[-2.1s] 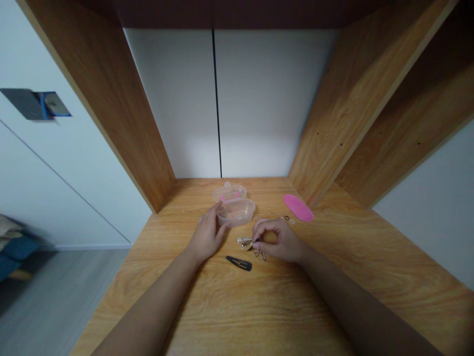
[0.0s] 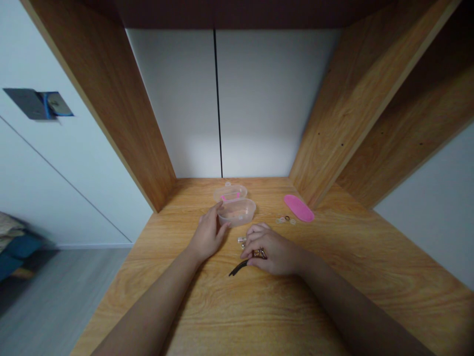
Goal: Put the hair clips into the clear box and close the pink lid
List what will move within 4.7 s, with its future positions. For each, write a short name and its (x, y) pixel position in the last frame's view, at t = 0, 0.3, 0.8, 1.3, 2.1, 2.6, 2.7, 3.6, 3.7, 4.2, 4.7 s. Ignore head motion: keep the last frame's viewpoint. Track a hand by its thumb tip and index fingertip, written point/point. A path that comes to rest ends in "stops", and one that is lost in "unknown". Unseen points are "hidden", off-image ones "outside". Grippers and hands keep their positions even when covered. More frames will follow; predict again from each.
clear plastic box: (237, 211) (239, 212) (243, 217) stops
black teardrop snap clip: (240, 267) (243, 241) (249, 216) (251, 221) (250, 223) (249, 224) (249, 224) (249, 224) (249, 224) (249, 224) hidden
black rectangular hair clip: (241, 265) (243, 240) (249, 216) (251, 219) (253, 222) (252, 222) (252, 222) (251, 214) (250, 212) (257, 216) (246, 219)
left hand: (228, 223)/(224, 203) (228, 223)/(225, 203) (234, 230)/(231, 207) stops
right hand: (247, 265)/(243, 263) (250, 236)/(245, 237) (260, 217)/(258, 218) (260, 217)/(259, 218) (261, 216)/(257, 214) (256, 218)/(254, 216) (257, 218)/(254, 216) (259, 219)/(253, 213) (260, 219)/(252, 211) (261, 221)/(254, 209) (258, 241)/(258, 242)

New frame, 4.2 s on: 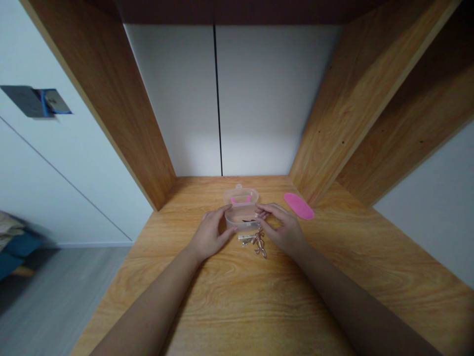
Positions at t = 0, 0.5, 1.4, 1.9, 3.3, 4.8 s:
black rectangular hair clip: (258, 214) (246, 217) stops
gold ornate hair clip: (260, 243) (261, 246) (263, 244) (267, 243) (265, 248) (252, 264)
right hand: (261, 219)/(255, 207) (258, 238)/(258, 240) (258, 242)/(264, 239) (258, 238)/(256, 240) (256, 233)/(257, 233) (254, 264)/(257, 260)

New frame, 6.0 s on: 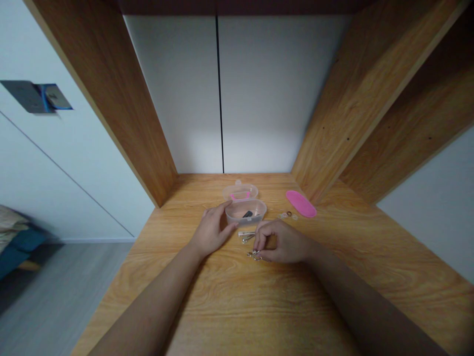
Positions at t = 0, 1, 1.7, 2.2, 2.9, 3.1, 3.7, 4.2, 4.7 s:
gold ornate hair clip: (256, 254) (261, 248) (257, 247) (257, 248) (256, 246) (257, 248) (258, 219) stops
right hand: (258, 256)/(265, 253) (260, 255)/(256, 251) (256, 252)/(250, 251) (252, 256)/(248, 250) (248, 253)/(247, 253) (250, 253)/(247, 254) (260, 223)/(256, 221) (259, 216)/(258, 215) (258, 216)/(256, 216)

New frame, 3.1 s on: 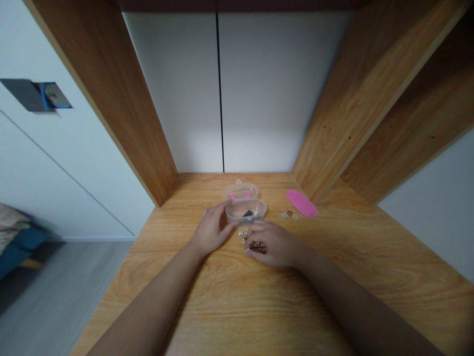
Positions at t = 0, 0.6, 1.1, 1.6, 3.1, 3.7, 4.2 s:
gold ornate hair clip: (257, 247) (258, 218) (261, 214) (257, 215) stops
right hand: (250, 253)/(248, 253) (260, 223)/(256, 221) (259, 215)/(258, 215) (259, 216)/(257, 215) (251, 238)/(246, 239) (252, 242)/(246, 243) (250, 244)/(251, 244)

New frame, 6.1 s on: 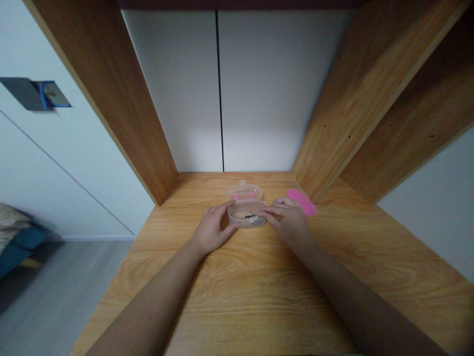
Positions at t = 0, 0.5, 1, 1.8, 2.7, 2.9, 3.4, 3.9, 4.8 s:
pink oval lid: (301, 202) (301, 202) (301, 202) (301, 202) (301, 202) (294, 195) (296, 197) (291, 191) (242, 208)
right hand: (261, 212)/(260, 214) (260, 215)/(256, 213) (259, 216)/(256, 218) (259, 214)/(258, 218) (278, 200)/(272, 198) (289, 204)/(289, 194) (300, 208)/(296, 197) (296, 201)/(296, 186) (263, 219)/(251, 210)

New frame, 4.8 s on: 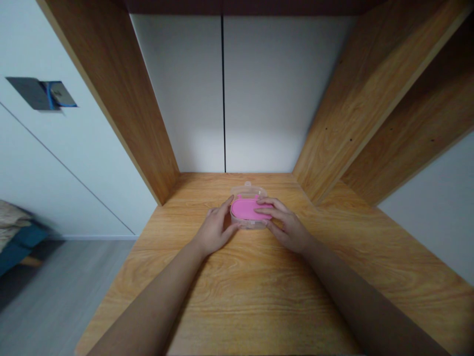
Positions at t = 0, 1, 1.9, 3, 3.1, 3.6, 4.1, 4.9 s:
pink oval lid: (251, 209) (251, 211) (261, 207) (256, 209) stops
small black hair elastic: (290, 213) (290, 213) hidden (291, 213) (291, 213) (288, 204) (270, 204) (263, 210)
left hand: (239, 225)/(234, 197) (239, 221)/(244, 206) stops
right hand: (265, 220)/(254, 211) (259, 224)/(247, 214) (274, 207)/(265, 203) (294, 211)/(293, 216) (293, 211)/(294, 219) (291, 202)/(288, 206) (273, 205)/(269, 204) (267, 212)/(261, 210)

